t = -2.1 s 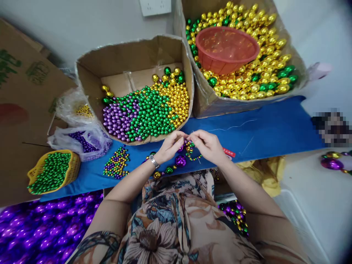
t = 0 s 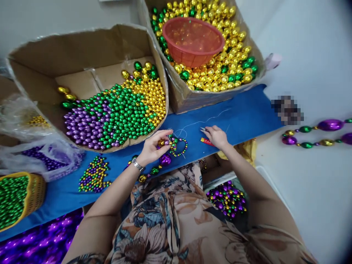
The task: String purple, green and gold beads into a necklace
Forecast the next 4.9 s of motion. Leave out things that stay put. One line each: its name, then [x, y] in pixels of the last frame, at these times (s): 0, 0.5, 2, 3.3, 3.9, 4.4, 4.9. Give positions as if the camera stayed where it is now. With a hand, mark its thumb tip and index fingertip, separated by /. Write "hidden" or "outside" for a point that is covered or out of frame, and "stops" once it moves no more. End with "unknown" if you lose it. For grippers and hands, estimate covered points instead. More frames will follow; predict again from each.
purple, green and gold bead necklace: [165, 158] [166, 158] [164, 160] [163, 162] [160, 155] [118, 163] hidden
red lighter: [207, 142] [203, 140] [180, 137] [183, 143] [205, 144] [203, 141] [203, 141]
white thread: [203, 121] [204, 121] [209, 119] [207, 121] [205, 127] [200, 142] [210, 152]
left hand: [170, 146]/[172, 132] [173, 147]/[174, 131] [173, 150]/[174, 130] [174, 148]/[174, 141] [169, 139]/[161, 103] unknown
right hand: [205, 132]/[206, 128] [200, 142]/[199, 140] [174, 140]/[179, 137] [179, 148]/[177, 143] [178, 149]/[177, 143] unknown

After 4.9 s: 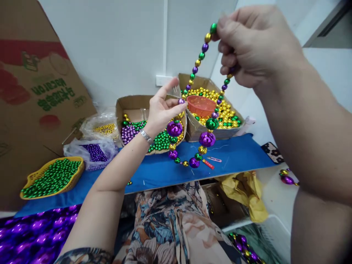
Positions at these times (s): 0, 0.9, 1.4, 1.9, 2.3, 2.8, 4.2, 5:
purple, green and gold bead necklace: [198, 106] [227, 113] [243, 109] [241, 138] [185, 164] [180, 165] [185, 166] [185, 166]
white thread: [215, 150] hidden hidden hidden hidden [212, 147] [208, 136] [216, 135]
left hand: [187, 106]/[177, 78] [189, 167]/[187, 156] [199, 158]/[196, 156] [182, 162]/[179, 157] [146, 163]/[147, 154] [148, 160]/[147, 150] [209, 108]/[211, 97] [196, 129]/[194, 132]

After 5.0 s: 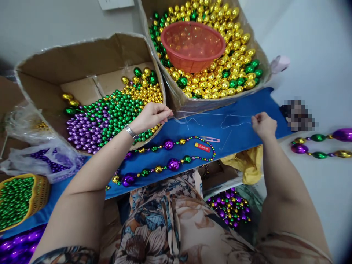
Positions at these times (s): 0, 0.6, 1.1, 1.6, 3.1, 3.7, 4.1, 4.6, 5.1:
white thread: [212, 114] [198, 125] [222, 121] [228, 121] [222, 119] [213, 119] [210, 119] stops
long beading needle: [226, 141] [226, 141] [226, 141] [226, 141] [228, 138] [188, 145] [173, 137] [173, 138] [176, 141]
left hand: [175, 114]/[174, 118] [189, 127]/[189, 131] [184, 133]/[183, 136] [195, 135]/[194, 136] [183, 144]/[186, 141] [188, 149]/[190, 145] [175, 143]/[175, 143] [174, 144]/[174, 144] [176, 146]/[176, 145]
right hand: [249, 113]/[254, 119] [205, 124]/[206, 128] [194, 121]/[196, 122] [250, 173]/[253, 177] [226, 149]/[223, 150] [191, 146]/[190, 147] [183, 135]/[183, 133] [180, 137]/[181, 138] [181, 143]/[180, 144]

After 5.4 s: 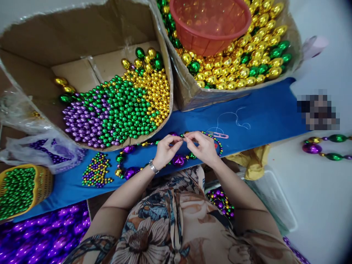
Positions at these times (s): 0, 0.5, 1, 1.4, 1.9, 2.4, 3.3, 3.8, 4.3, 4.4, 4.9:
purple, green and gold bead necklace: [175, 158] [175, 158] [175, 158] [175, 158] [175, 158] [175, 158] [175, 158] [174, 157] [169, 134] [169, 134] [171, 136]
red lighter: [210, 142] [210, 142] [210, 142] [210, 142] [212, 143] [213, 145] [222, 124] stops
white thread: [224, 114] [225, 114] [225, 114] [226, 117] [236, 124] [249, 122] [248, 122] [246, 124] [244, 125] [245, 125] [245, 129]
long beading needle: [183, 138] [183, 138] [184, 139] [185, 136] [200, 134] [324, 82] [231, 130] [212, 141] [208, 140] [207, 141] [214, 152]
left hand: [183, 142]/[183, 141] [183, 143]/[183, 141] [182, 144]/[184, 141] [182, 140]/[184, 139] [199, 138]/[198, 139] [204, 144]/[206, 146] [211, 128]/[213, 126] [180, 126]/[185, 119] [199, 144]/[199, 143] [201, 142]/[200, 142] [204, 138]/[203, 134]
right hand: [188, 139]/[187, 142] [188, 140]/[188, 143] [187, 139]/[186, 139] [220, 123]/[218, 124] [203, 141]/[196, 135] [323, 102]/[315, 96] [236, 139]/[234, 135] [213, 146]/[214, 146] [208, 150]/[208, 150] [207, 152]/[207, 152] [224, 166]/[220, 163]

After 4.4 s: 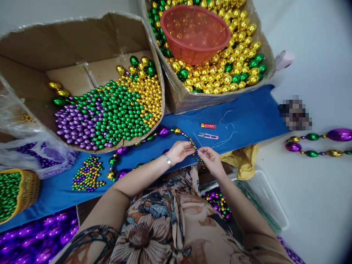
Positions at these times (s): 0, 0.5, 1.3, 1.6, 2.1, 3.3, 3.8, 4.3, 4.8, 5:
purple, green and gold bead necklace: [161, 134] [161, 136] [161, 141] [161, 141] [161, 141] [160, 144] stops
long beading needle: [197, 141] [203, 152] [205, 153] [203, 152] [202, 153] [201, 150] [201, 150] [199, 149] stops
left hand: [192, 143]/[192, 143] [194, 138]/[194, 135] [194, 138]/[192, 135] [194, 138]/[191, 135] [194, 140]/[190, 136] [194, 140]/[192, 137] [191, 136]/[194, 139] stops
right hand: [198, 152]/[198, 152] [214, 165]/[211, 162] [217, 167]/[214, 164] [215, 167]/[212, 164] [216, 168]/[211, 163] [209, 161]/[207, 158] [210, 162]/[207, 159] [208, 161]/[206, 158] stops

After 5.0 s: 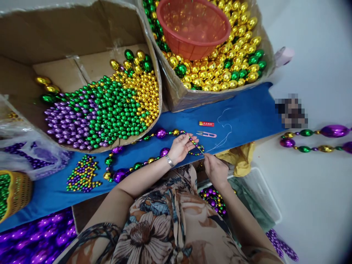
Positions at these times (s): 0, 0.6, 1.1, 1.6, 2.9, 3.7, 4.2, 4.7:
left hand: [190, 134]/[192, 136] [186, 132]/[190, 134] [184, 132]/[189, 134] [185, 132]/[189, 133] [184, 131]/[188, 134] [183, 129]/[188, 133] stops

